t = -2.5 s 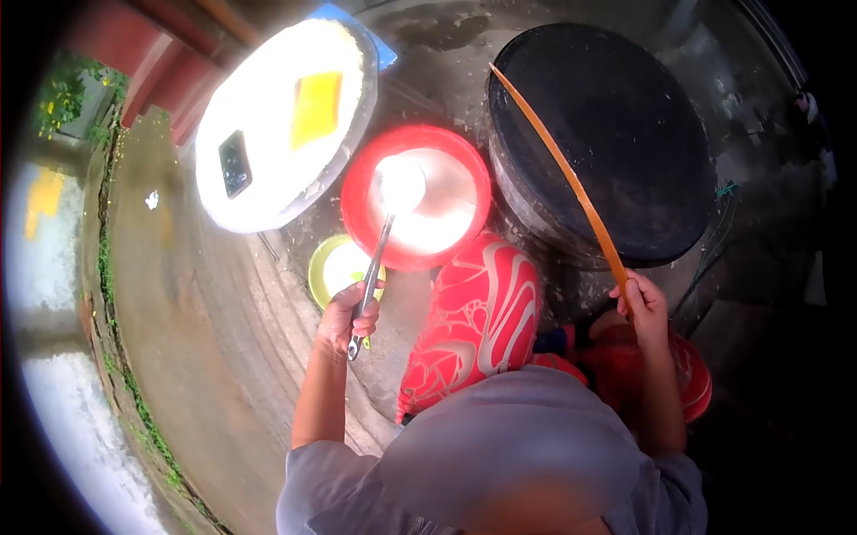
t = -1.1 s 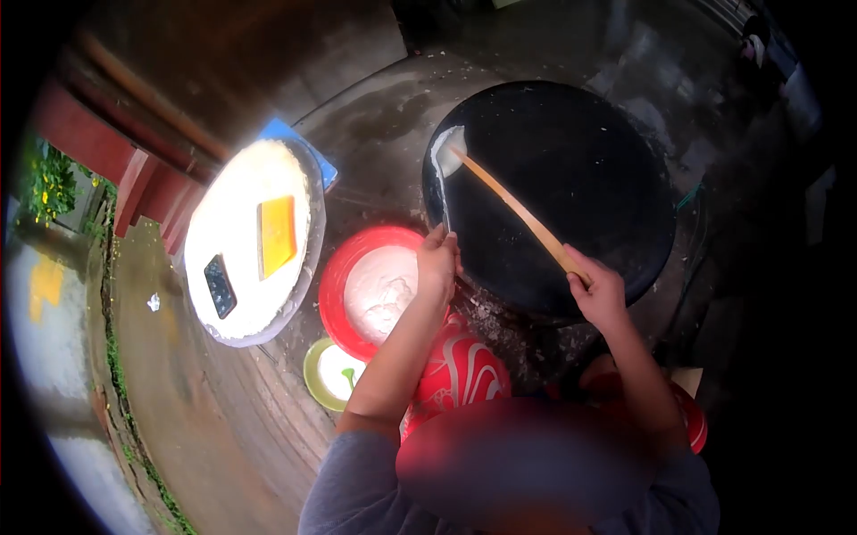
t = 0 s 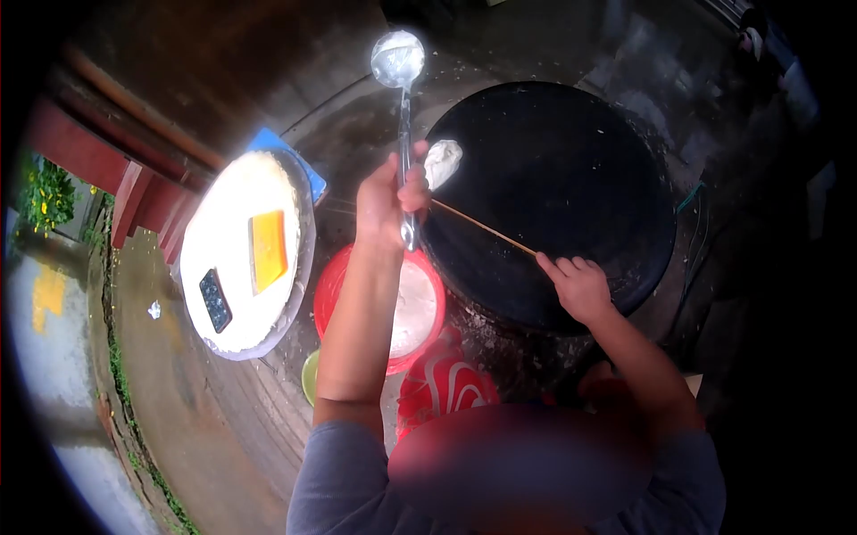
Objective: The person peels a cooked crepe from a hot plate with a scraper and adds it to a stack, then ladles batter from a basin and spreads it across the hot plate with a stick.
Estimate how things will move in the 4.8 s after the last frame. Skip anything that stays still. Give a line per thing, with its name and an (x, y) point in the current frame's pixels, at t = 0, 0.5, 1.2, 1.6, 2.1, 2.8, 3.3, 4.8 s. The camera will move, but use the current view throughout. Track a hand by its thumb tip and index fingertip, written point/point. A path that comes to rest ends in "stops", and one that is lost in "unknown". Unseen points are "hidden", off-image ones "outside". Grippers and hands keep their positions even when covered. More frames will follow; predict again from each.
metal ladle: (406, 127) (368, 203) (373, 324) (371, 325) (373, 326) (370, 326) (367, 328) (358, 312)
long flat wooden stick: (502, 237) (499, 192) (529, 171) (517, 172) (546, 144) (579, 143) (569, 163) (650, 187)
left hand: (394, 155)/(421, 147) (354, 264)/(379, 240) (365, 353)/(379, 338) (365, 352)/(380, 338) (367, 351)/(380, 338) (364, 352)/(377, 340) (362, 349)/(376, 337) (349, 329)/(361, 318)
right hand: (562, 276)/(543, 255) (538, 230)/(523, 203) (550, 204)/(545, 179) (536, 210)/(535, 186) (562, 179)/(561, 155) (582, 179)/(588, 158) (571, 202)/(581, 174) (660, 211)/(654, 196)

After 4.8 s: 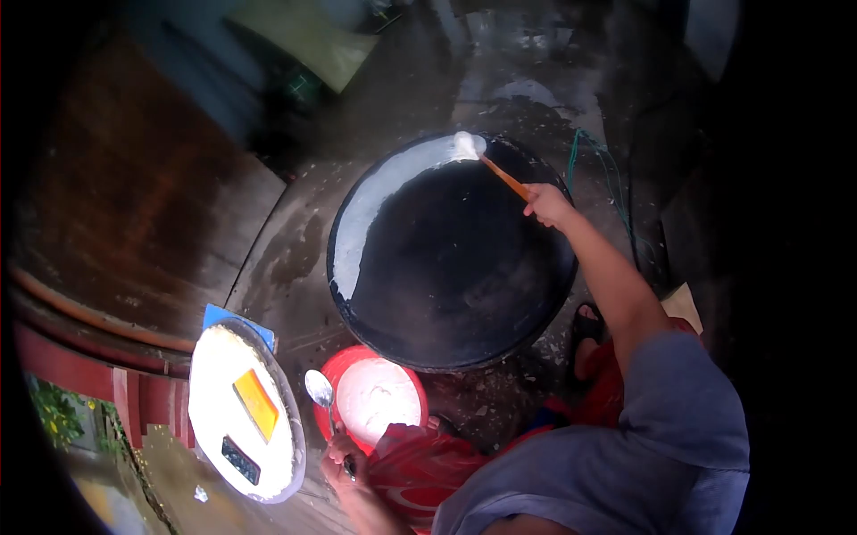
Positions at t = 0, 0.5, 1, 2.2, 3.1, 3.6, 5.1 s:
metal ladle: (332, 421) (341, 423) (341, 426) (341, 429) (340, 439) (337, 445) (339, 458)
long flat wooden stick: (513, 183) (496, 189) (465, 221) (448, 238) (435, 296) (449, 366) (406, 406)
left hand: (333, 437)/(335, 424) (345, 437)/(347, 426) (345, 440)/(350, 430) (344, 443)/(351, 433) (344, 450)/(352, 441) (342, 459)/(350, 450) (344, 469)/(350, 461)
right hand: (533, 196)/(523, 187) (515, 202)/(505, 194) (490, 230)/(480, 224) (479, 251)/(470, 244) (487, 300)/(476, 291) (497, 402)/(491, 381) (414, 425)/(407, 392)

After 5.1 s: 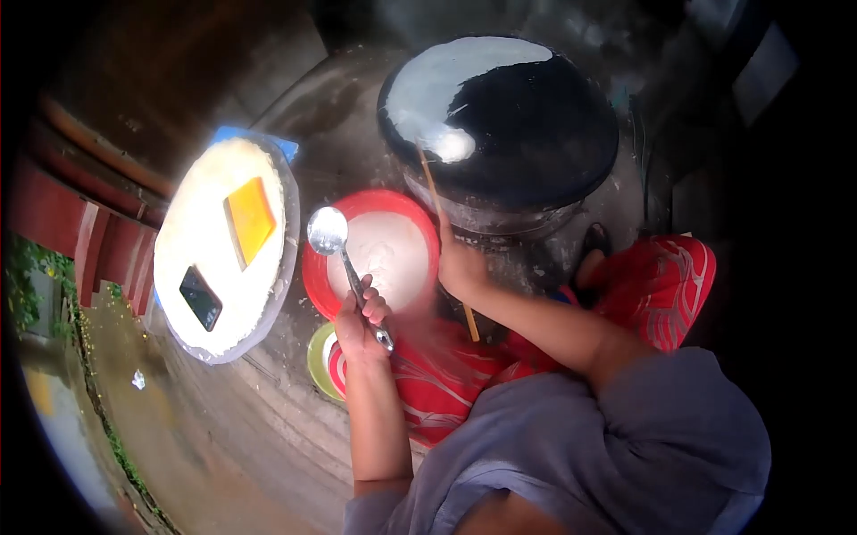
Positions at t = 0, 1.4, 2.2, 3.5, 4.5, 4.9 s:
metal ladle: (351, 273) (368, 265) (375, 242) (379, 216) (386, 197) (388, 199)
long flat wooden stick: (445, 227) (552, 200) (589, 168) (600, 116) (592, 82) (596, 83)
left hand: (351, 291)/(366, 277) (366, 275)/(383, 266) (369, 254)/(383, 245) (374, 226)/(382, 218) (387, 215)/(393, 205) (387, 216)/(399, 205)
right hand: (446, 255)/(452, 211) (563, 249)/(561, 209) (615, 204)/(613, 177) (633, 132)/(622, 118) (608, 97)/(600, 88) (600, 98)/(594, 93)

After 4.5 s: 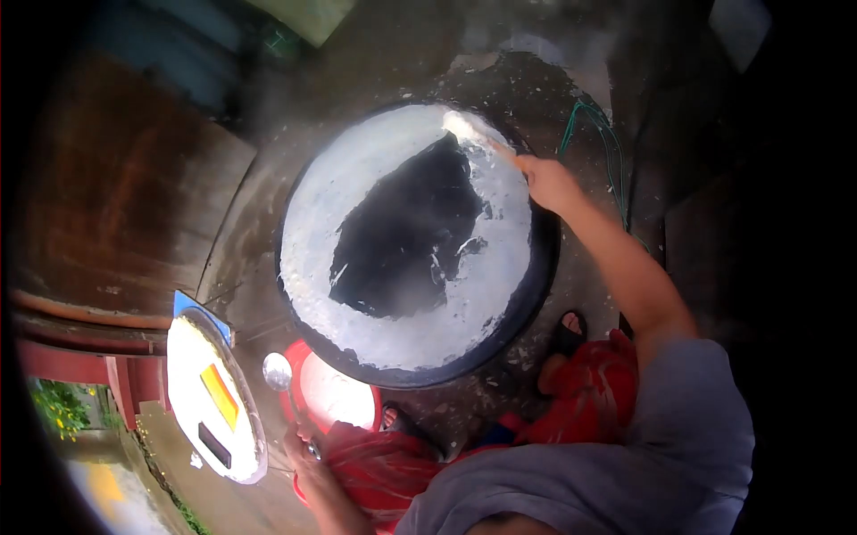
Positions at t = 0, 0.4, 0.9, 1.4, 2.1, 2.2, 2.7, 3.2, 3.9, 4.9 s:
metal ladle: (292, 403) (291, 411) (289, 425) (288, 429) stops
long flat wooden stick: (509, 155) (507, 169) (492, 207) (436, 234) (435, 231) (422, 249) (391, 299) (388, 334) (418, 302) (509, 251)
left hand: (298, 418)/(298, 411) (295, 423)/(300, 416) (293, 437)/(300, 429) (291, 441)/(300, 434) stops
right hand: (535, 173)/(524, 158) (515, 195)/(509, 184) (512, 227)/(507, 212) (472, 252)/(462, 236) (457, 258)/(446, 248) (444, 261)/(435, 250) (425, 299)/(412, 293) (425, 355)/(404, 338) (453, 335)/(440, 312) (531, 291)/(532, 273)

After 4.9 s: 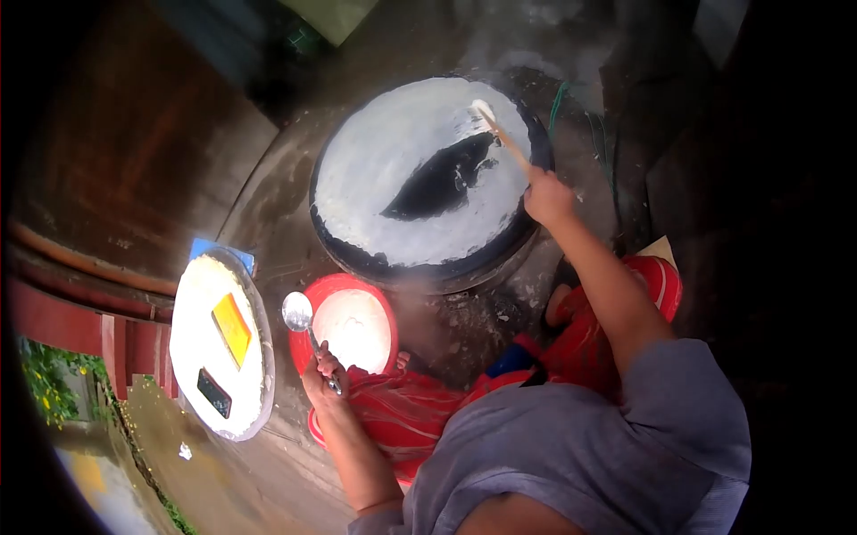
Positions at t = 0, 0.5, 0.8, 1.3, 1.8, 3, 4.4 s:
long flat wooden stick: (517, 155) (539, 157) (503, 175) (505, 182) (458, 221) (482, 227) (538, 199)
right hand: (536, 186)/(535, 173) (560, 171)/(552, 166) (530, 184)/(522, 178) (515, 200)/(509, 191) (482, 225)/(472, 218) (508, 260)/(499, 235) (555, 216)/(546, 205)

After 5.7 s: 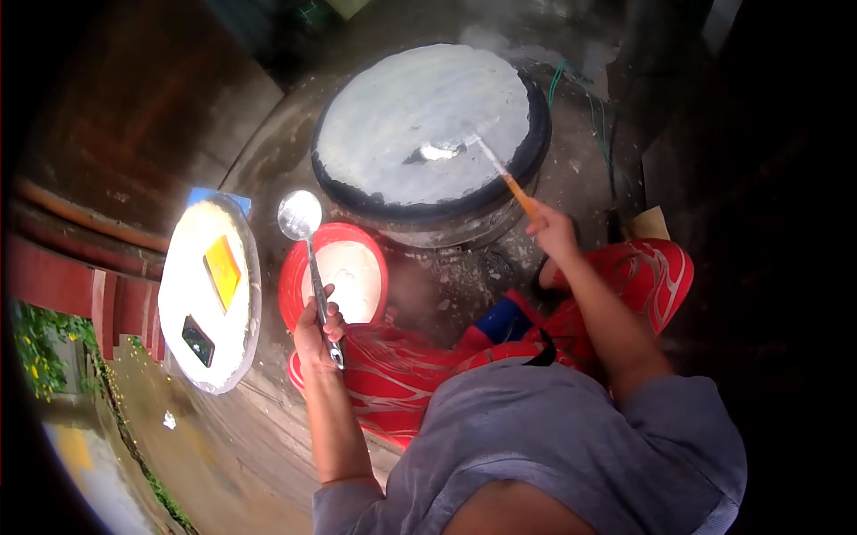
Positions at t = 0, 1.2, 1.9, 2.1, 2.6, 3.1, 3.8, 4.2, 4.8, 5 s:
metal ladle: (316, 274) (394, 225) (276, 269) (285, 306) (318, 310) (332, 305) (314, 300) stops
long flat wooden stick: (518, 194) (440, 222) (484, 210) (514, 203) (520, 193) (479, 182) (409, 153) (403, 148) (414, 182) (435, 171)
left hand: (310, 297)/(329, 287) (399, 239)/(416, 248) (267, 297)/(284, 280) (276, 326)/(290, 314) (311, 330)/(321, 323) (332, 348)/(343, 340) (342, 368)/(303, 358) stops
right hand: (537, 221)/(529, 201) (457, 242)/(446, 222) (500, 239)/(494, 212) (532, 234)/(528, 208) (526, 224)/(519, 206) (500, 229)/(495, 196) (442, 171)/(433, 165) (415, 162)/(411, 160) (448, 184)/(435, 168) (476, 198)/(465, 186)

